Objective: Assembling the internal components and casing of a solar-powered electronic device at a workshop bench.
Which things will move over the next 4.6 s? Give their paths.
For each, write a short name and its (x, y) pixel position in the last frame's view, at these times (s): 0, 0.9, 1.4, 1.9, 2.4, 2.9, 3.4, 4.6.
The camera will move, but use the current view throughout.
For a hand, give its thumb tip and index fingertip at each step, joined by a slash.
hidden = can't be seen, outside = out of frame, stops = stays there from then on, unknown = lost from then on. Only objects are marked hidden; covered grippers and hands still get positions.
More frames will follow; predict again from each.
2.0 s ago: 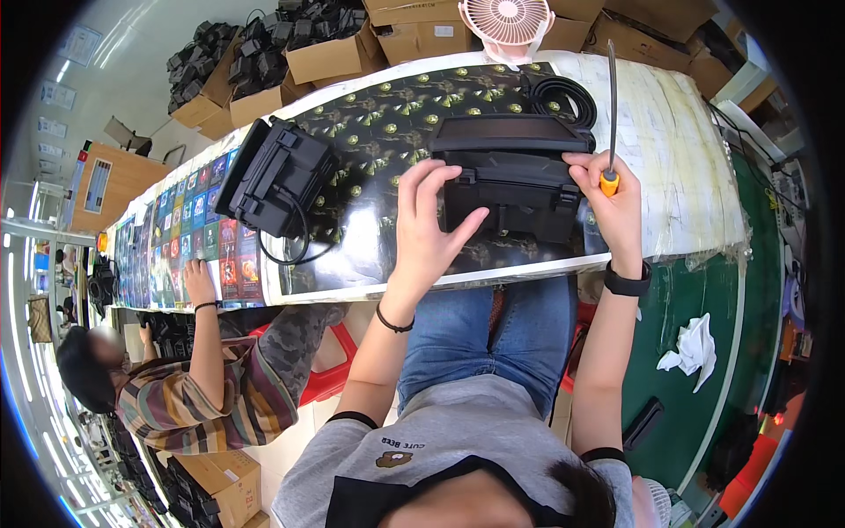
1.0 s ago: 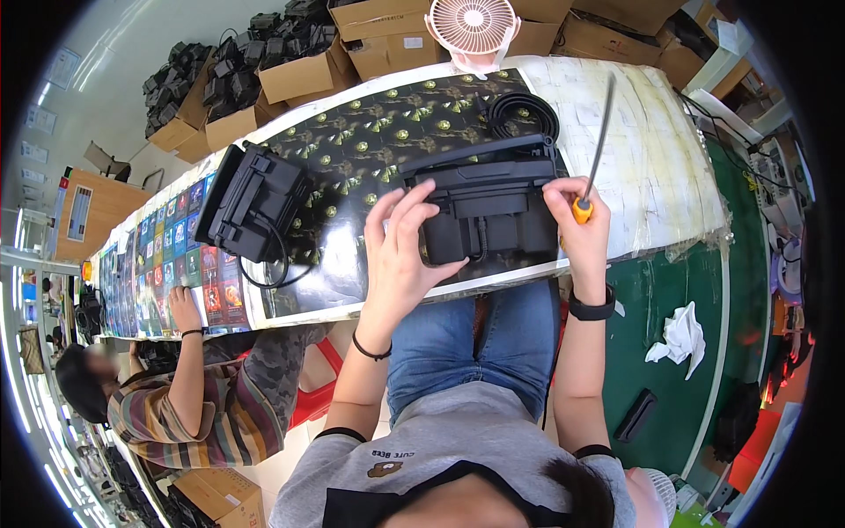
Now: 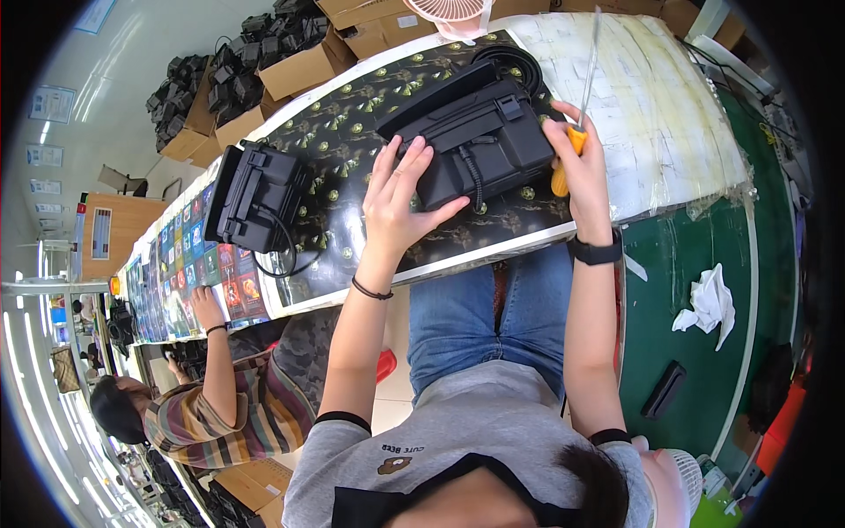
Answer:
black solar device case: (469, 136) (465, 139) (465, 140) (464, 140) (463, 141) (431, 208) (406, 210) (452, 165)
coiled black cable: (506, 70) (506, 70) (506, 70) (506, 70) (506, 70) (506, 70) (490, 134) (550, 158)
orange-handled screwdriver: (581, 116) (552, 222) (537, 211) (539, 210) (546, 217) (576, 140) (537, 99) (646, 164)
right hand: (541, 124)/(548, 106) (571, 259)/(574, 218) (557, 261)/(555, 221) (560, 260)/(557, 219) (571, 265)/(573, 224) (566, 156)/(581, 144) (517, 120)/(528, 91) (589, 167)/(630, 132)

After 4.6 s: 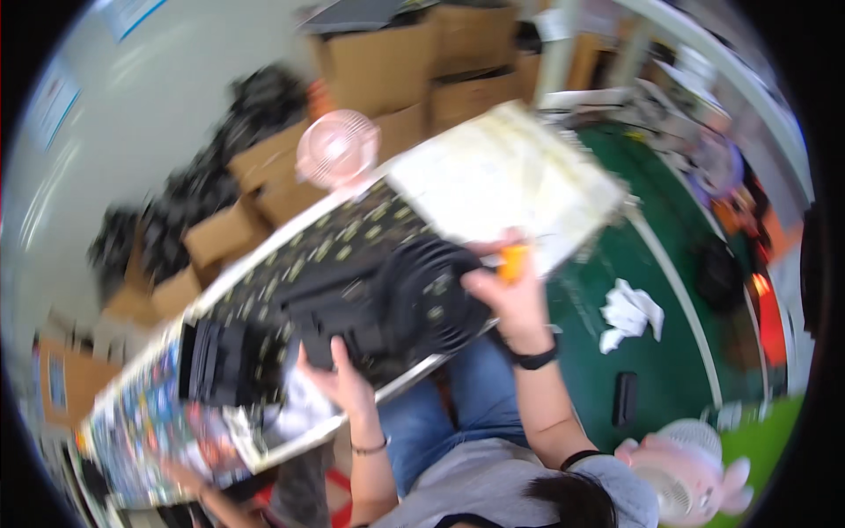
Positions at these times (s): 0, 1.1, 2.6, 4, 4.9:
black solar device case: (370, 314) (375, 298) (739, 72) hidden (710, 18)
coiled black cable: (433, 293) (374, 278) (768, 116) hidden hidden
orange-handled screwdriver: (512, 257) hidden (460, 251) stops
left hand: (333, 340)/(305, 336) (335, 283)/(325, 260) (509, 363)/(525, 335) (509, 359)/(513, 345) (508, 359)/(511, 347)
right hand: (470, 279)/(497, 235) (445, 347)/(441, 268) (728, 148)/(747, 133) unknown

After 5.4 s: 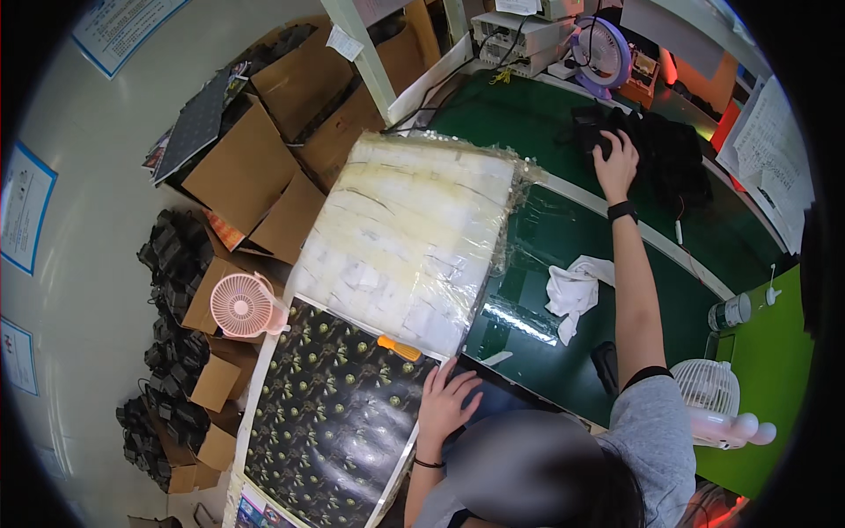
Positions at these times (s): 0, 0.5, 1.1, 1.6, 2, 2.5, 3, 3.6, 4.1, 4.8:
orange-handled screwdriver: (383, 342) (383, 342) (383, 342) (383, 342) (383, 342) (383, 342) (383, 342) (383, 342) (383, 342) (394, 322)
black solar device case: (610, 139) (595, 145) (590, 144) (349, 375) (316, 455) (313, 455) (314, 454) (316, 459) (331, 452) (349, 462)
coiled black cable: hidden hidden hidden hidden (305, 455) (302, 452) (302, 451) (305, 456) (344, 464) (361, 474)
black hinged case with loose wires: (676, 161) (676, 161) (676, 161) (676, 161) (676, 161) (637, 149) (613, 145) (480, 265) (487, 280) (487, 280)
left hand: (479, 392)/(478, 381) (478, 391)/(477, 381) (442, 417)/(441, 412) (346, 461)/(321, 450) (330, 468)/(316, 466) (328, 472)/(314, 470) (329, 469)/(316, 468) (331, 470)/(313, 474) (389, 470)/(371, 478) (417, 523)/(403, 517)
right hand: (595, 147)/(602, 134) (586, 142)/(608, 128) (613, 116)/(617, 118) (408, 279)/(412, 275) (389, 330)/(376, 318) (630, 184)/(635, 157) (614, 151)/(622, 151) (466, 289)/(474, 283) (390, 401)/(376, 377) (415, 330)/(402, 309)

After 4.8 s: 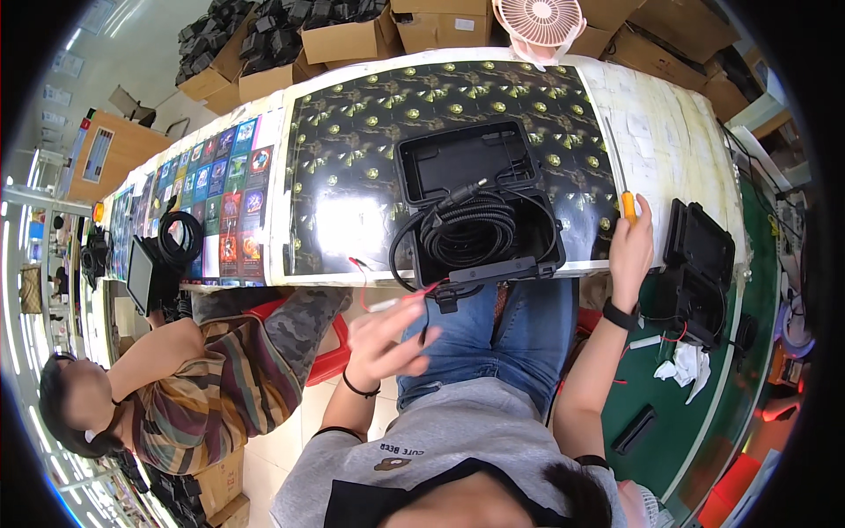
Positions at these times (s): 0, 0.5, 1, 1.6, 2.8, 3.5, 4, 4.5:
orange-handled screwdriver: (625, 190) (559, 174) (633, 215) (622, 214) (616, 157) (680, 177) (675, 173) (668, 185)
black solar device case: (478, 205) (476, 210) (523, 199) (524, 206) (518, 221) (537, 191) (530, 165) (525, 163)
coiled black cable: (466, 231) (468, 231) (319, 201) (322, 210) stops
white battery with red wire: (384, 305) (403, 294) (418, 286) (492, 275) (470, 253) (476, 225) (478, 198) hidden
left hand: (431, 346)/(430, 322) (447, 224)/(434, 180) (380, 263)/(354, 216) (463, 256)/(476, 231) (523, 315)/(568, 297) (522, 311)/(542, 295) (531, 268)/(552, 249) (496, 282)/(509, 273)
right hand: (623, 215)/(636, 194) (536, 227)/(562, 180) (572, 248)/(622, 211) (569, 252)/(611, 210) (570, 182)/(589, 188) (600, 188)/(635, 189) (615, 174)/(631, 184) (582, 196)/(616, 201)

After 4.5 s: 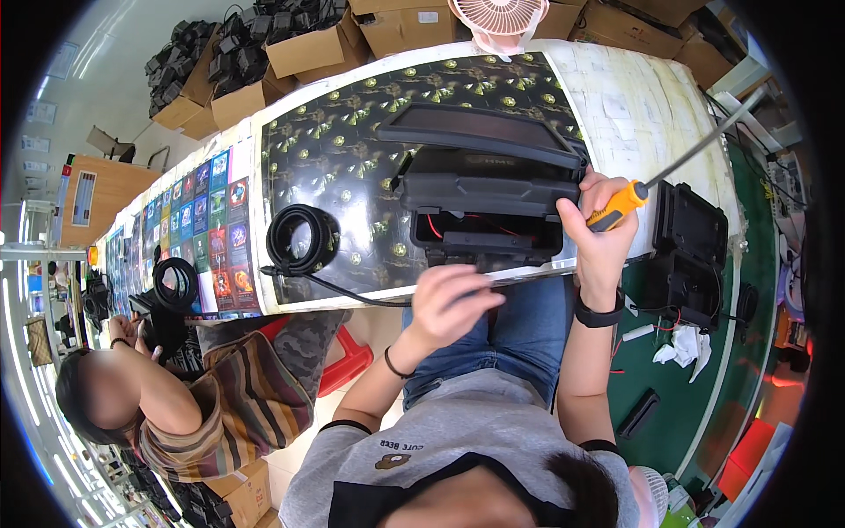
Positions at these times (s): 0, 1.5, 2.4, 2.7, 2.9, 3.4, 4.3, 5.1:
orange-handled screwdriver: (650, 182) (623, 193) (612, 183) (591, 184) (618, 172) (563, 121) (572, 167) (501, 237)
black solar device case: (486, 187) (480, 187) (477, 180) (478, 187) (474, 188) (468, 166) (432, 163) (421, 150)
left hand: (481, 291)/(492, 284) (423, 235)/(416, 229) (425, 187)/(395, 138) (431, 197)/(395, 150) (428, 196)/(394, 150) (416, 168)/(394, 135) (386, 179)/(371, 158) (403, 180)/(386, 153)
right hand: (558, 200)/(595, 202) (547, 208)/(580, 210) (561, 187)/(568, 177) (556, 196)/(555, 198) (574, 181)/(575, 197) (524, 148)/(540, 137) (547, 191)/(549, 188) (516, 267)/(523, 235)

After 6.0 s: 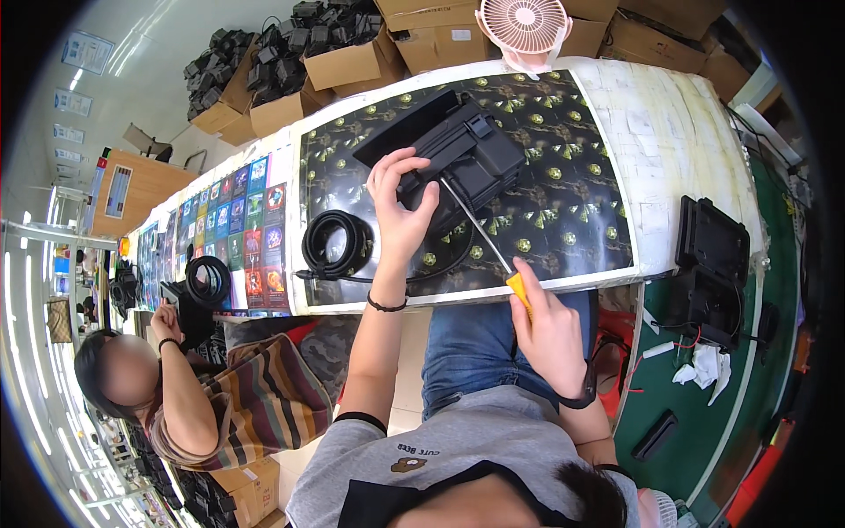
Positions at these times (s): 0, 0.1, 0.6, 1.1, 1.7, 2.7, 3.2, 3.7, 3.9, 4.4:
orange-handled screwdriver: (503, 263) (500, 263) (497, 259) (490, 262) (492, 263) (584, 250) (582, 215) (575, 200) (580, 202) (580, 208)
black solar device case: (446, 161) (445, 161) (446, 158) (444, 157) (450, 159) (464, 163) (466, 202) (466, 231) (465, 243) (462, 244)
left hand: (434, 187)/(426, 166) (434, 187)/(426, 166) (435, 185)/(426, 166) (431, 186)/(423, 169) (433, 186)/(426, 170) (470, 166)/(460, 155) (475, 216)/(469, 182) (475, 254)/(484, 211) (478, 274)/(486, 245) (444, 266)/(444, 232)
right hand: (515, 297)/(520, 256) (512, 298)/(517, 256) (519, 302)/(517, 258) (507, 301)/(510, 263) (497, 304)/(504, 257) (576, 283)/(582, 248) (557, 229)/(568, 214) (537, 215)/(560, 200) (536, 223)/(562, 206) (545, 221)/(558, 209)

